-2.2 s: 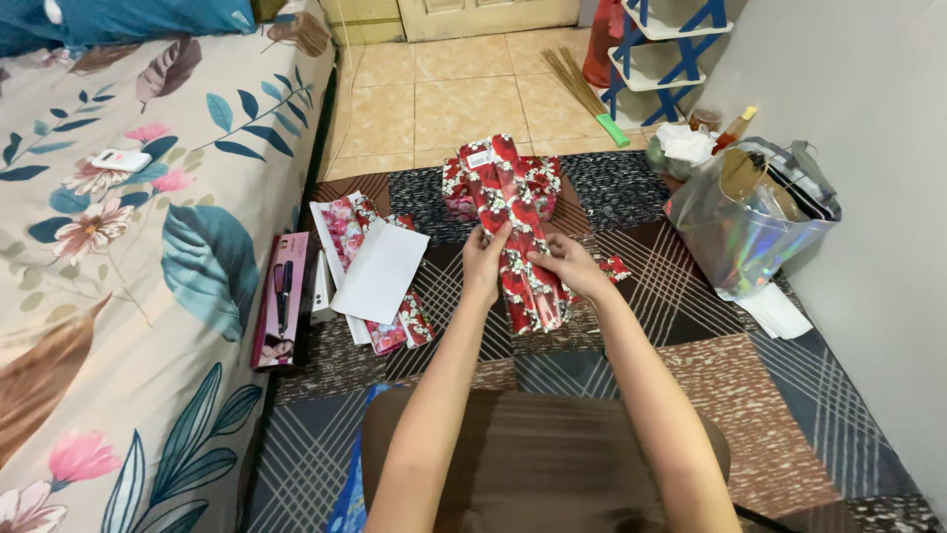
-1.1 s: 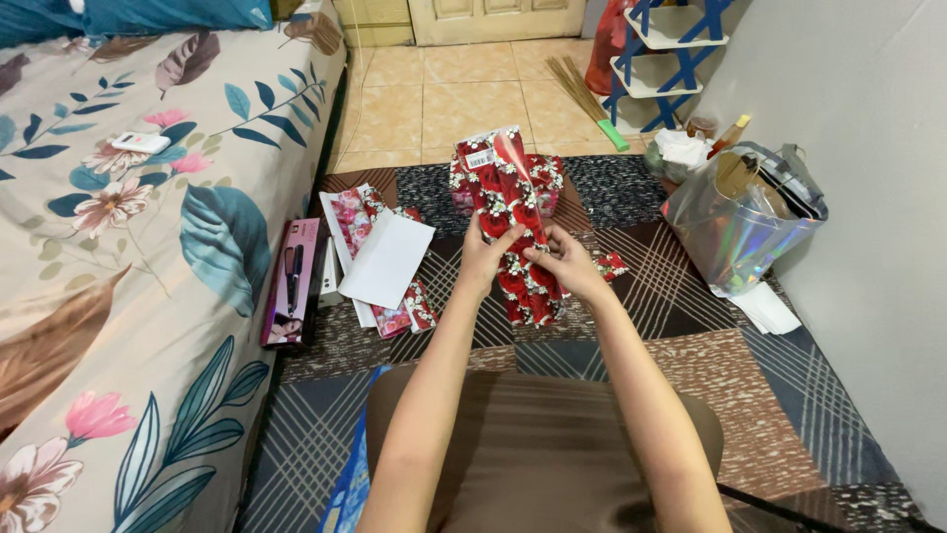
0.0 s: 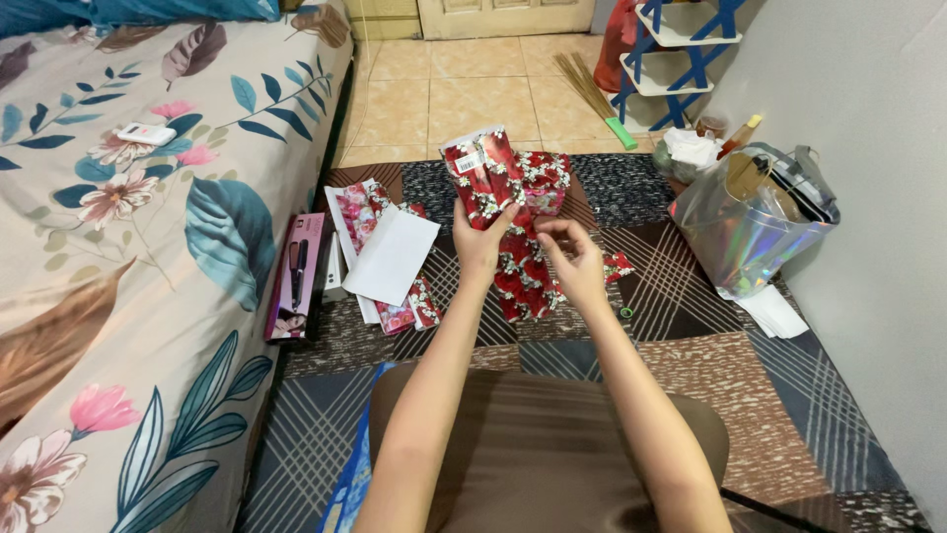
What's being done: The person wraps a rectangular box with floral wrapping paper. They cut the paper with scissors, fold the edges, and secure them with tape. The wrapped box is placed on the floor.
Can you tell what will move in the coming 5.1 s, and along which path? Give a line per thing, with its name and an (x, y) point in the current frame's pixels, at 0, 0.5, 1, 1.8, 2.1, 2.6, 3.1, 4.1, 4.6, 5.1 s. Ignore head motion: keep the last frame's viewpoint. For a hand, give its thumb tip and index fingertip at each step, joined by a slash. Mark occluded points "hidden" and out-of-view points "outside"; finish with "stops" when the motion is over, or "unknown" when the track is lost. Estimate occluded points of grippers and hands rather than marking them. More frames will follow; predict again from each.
folded red floral wrapping paper with barcode label: (502, 222) (487, 199) (506, 261) (495, 277) (495, 277) (494, 278) (496, 275) (498, 271) (491, 249) (496, 288)
left hand: (512, 204)/(485, 190) (511, 192)/(465, 179) (530, 265)/(509, 204) (525, 266)/(521, 231) (525, 266)/(519, 228) (524, 265)/(512, 224) (527, 264)/(510, 220) (528, 260)/(521, 216) (507, 218)/(492, 198) (488, 274)/(476, 273)
right hand: (539, 238)/(543, 229) (506, 260)/(514, 257) (569, 226)/(589, 197) (582, 220)/(575, 226) (574, 225)/(571, 232) (568, 226)/(573, 228) (552, 239)/(573, 237) (563, 219)/(584, 197) (557, 222)/(574, 207) (504, 292)/(505, 291)

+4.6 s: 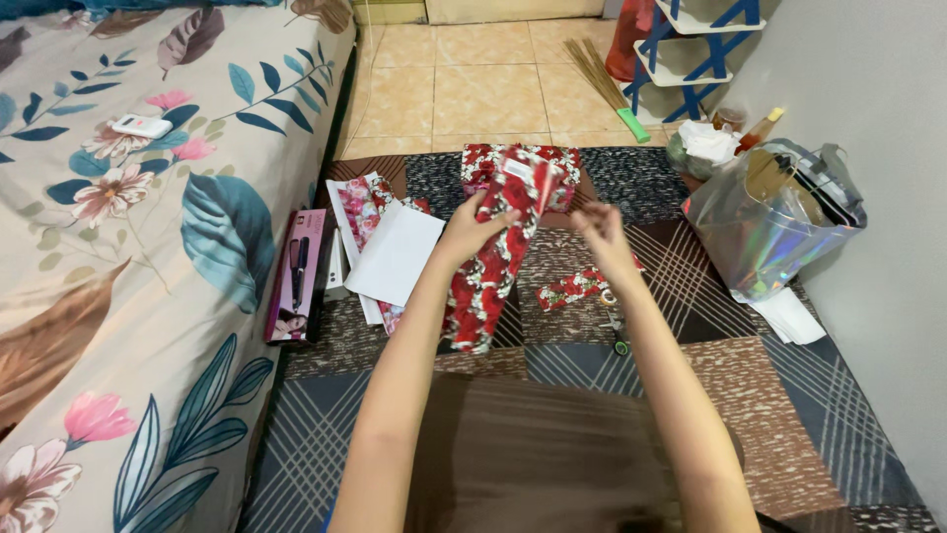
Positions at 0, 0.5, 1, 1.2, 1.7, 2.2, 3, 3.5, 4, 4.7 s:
folded red floral wrapping paper with barcode label: (500, 249) (504, 285) (494, 288) (493, 287) (520, 307) stops
small tape roll: (608, 296) (608, 296) (608, 296) (596, 279) (560, 229) (556, 225) (583, 266) (575, 289) (576, 294) (580, 277)
left hand: (518, 217)/(501, 194) (496, 271)/(483, 269) (482, 282)/(474, 277) (479, 284)/(468, 276) (512, 245)/(512, 238) (542, 234)/(538, 225) (565, 266)/(571, 243) (557, 288)/(573, 273) (558, 291)/(572, 279) (572, 288)/(576, 265)
right hand: (570, 221)/(587, 204) (513, 289)/(513, 287) (555, 282)/(560, 265) (589, 296)/(623, 289) (550, 248)/(564, 227) (554, 246)/(568, 211) (580, 273)/(579, 255) (575, 288)/(568, 283) (576, 295)/(570, 287) (576, 279)/(578, 275)

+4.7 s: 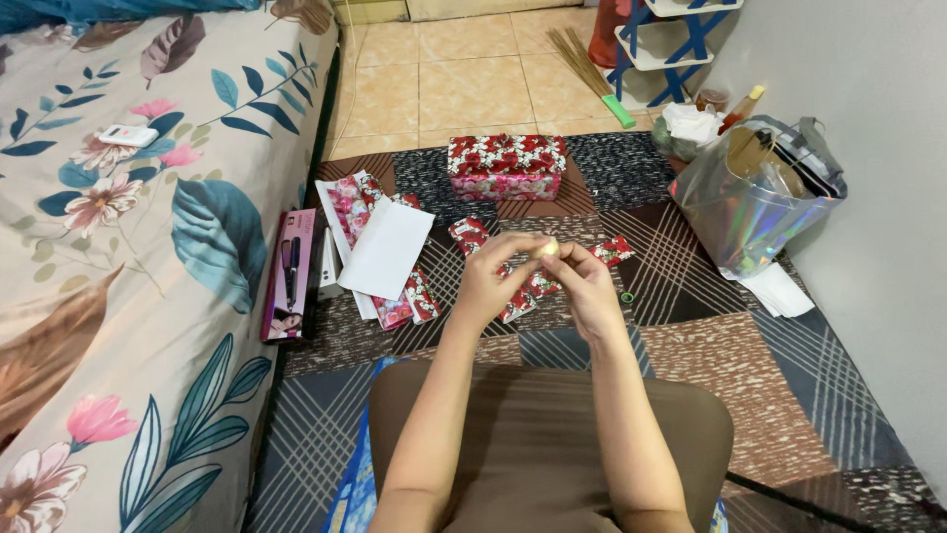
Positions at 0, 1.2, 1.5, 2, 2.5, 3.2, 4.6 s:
small tape roll: (546, 249) (535, 268) (539, 271) (539, 270) (539, 266) (540, 268) (538, 243)
left hand: (543, 263)/(546, 239) (524, 269)/(528, 254) (526, 268)/(532, 254) (527, 267)/(535, 253) (520, 264)/(533, 252) (522, 262)/(532, 251) (523, 249)/(517, 248)
right hand: (549, 256)/(552, 252) (548, 277)/(536, 273) (544, 274)/(539, 271) (543, 275)/(530, 264) (550, 269)/(531, 263) (544, 271)/(529, 265) (550, 264)/(538, 250)

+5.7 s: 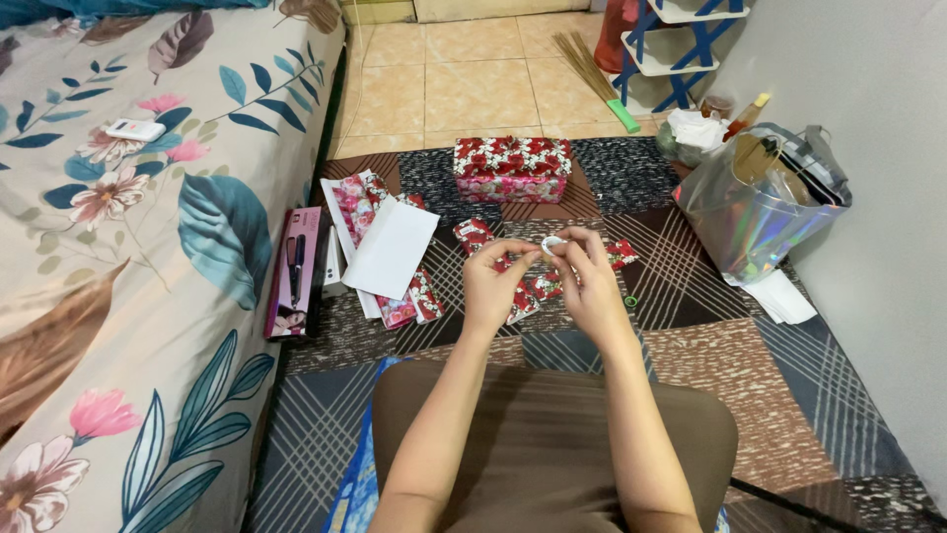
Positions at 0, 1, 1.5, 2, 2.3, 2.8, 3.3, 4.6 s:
small tape roll: (553, 246) (550, 255) (561, 247) (566, 227) (565, 224) (551, 238) (542, 208) (562, 226)
green and black scissors: (630, 302) (630, 302) (630, 302) (630, 302) (630, 302) (615, 295) (619, 283) (550, 260)
left hand: (535, 254)/(534, 250) (515, 251)/(515, 256) (525, 249)/(516, 241) (534, 239)/(535, 235) (540, 232)/(539, 233) (529, 245)/(527, 243) (510, 217)/(511, 212) (524, 226)/(523, 220)
right hand: (554, 260)/(552, 253) (555, 265)/(556, 267) (558, 255)/(566, 256) (568, 247)/(568, 240) (570, 245)/(570, 238) (606, 341)/(625, 310) (603, 296)/(607, 307) (538, 274)/(528, 286)

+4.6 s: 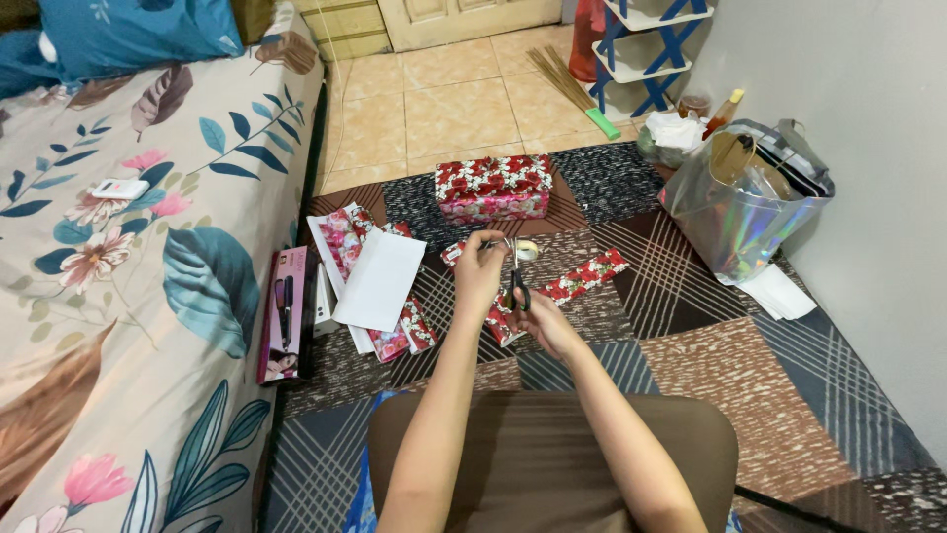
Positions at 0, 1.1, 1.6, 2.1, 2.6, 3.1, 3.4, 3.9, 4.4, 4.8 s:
folded red floral wrapping paper with barcode label: (497, 311) (497, 311) (497, 311) (497, 311) (497, 311) (488, 300) (485, 250) (531, 197) (570, 170) (536, 216)
small tape roll: (527, 249) (590, 362) stops
green and black scissors: (518, 284) (537, 296) (597, 334) (606, 345) stops
left hand: (502, 246)/(500, 240) (493, 254)/(492, 251) (485, 265)/(493, 260) (486, 267)/(493, 261) (460, 286)/(468, 290) (487, 282)/(482, 297) (491, 251)/(496, 254) (540, 211)/(550, 209) (502, 208)/(507, 207) (530, 196)/(533, 192)
right hand: (521, 292)/(514, 304) (547, 298)/(531, 313) (580, 336)/(599, 323) (509, 267)/(508, 255) (507, 269)/(515, 263) (510, 283)/(528, 274) (572, 253)/(592, 253) (557, 207)/(611, 188) (595, 177)/(655, 145) (566, 203)/(621, 149)

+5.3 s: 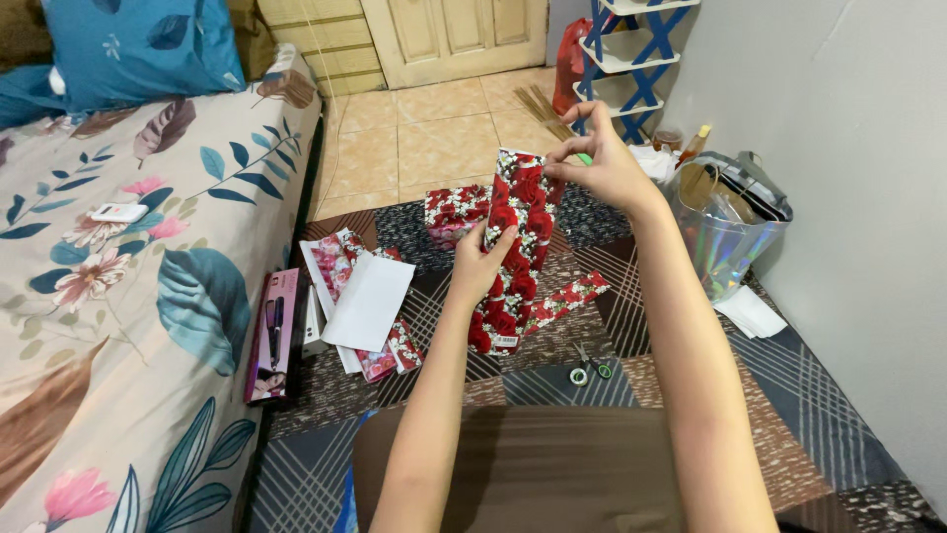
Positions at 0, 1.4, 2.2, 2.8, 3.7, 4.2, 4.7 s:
folded red floral wrapping paper with barcode label: (515, 252) (501, 249) (505, 251) (507, 254) (476, 233) (487, 248) (500, 267)
left hand: (515, 229)/(514, 221) (501, 219)/(499, 216) (502, 228)/(500, 222) (503, 232)/(503, 223) (459, 222)/(458, 210) (474, 237)/(471, 221) (491, 254)/(459, 228)
right hand: (547, 171)/(566, 122) (525, 183)/(533, 176) (520, 202)/(533, 147) (525, 191)/(536, 174) (507, 259)/(498, 246) (506, 263)/(503, 249) (513, 268)/(529, 232)

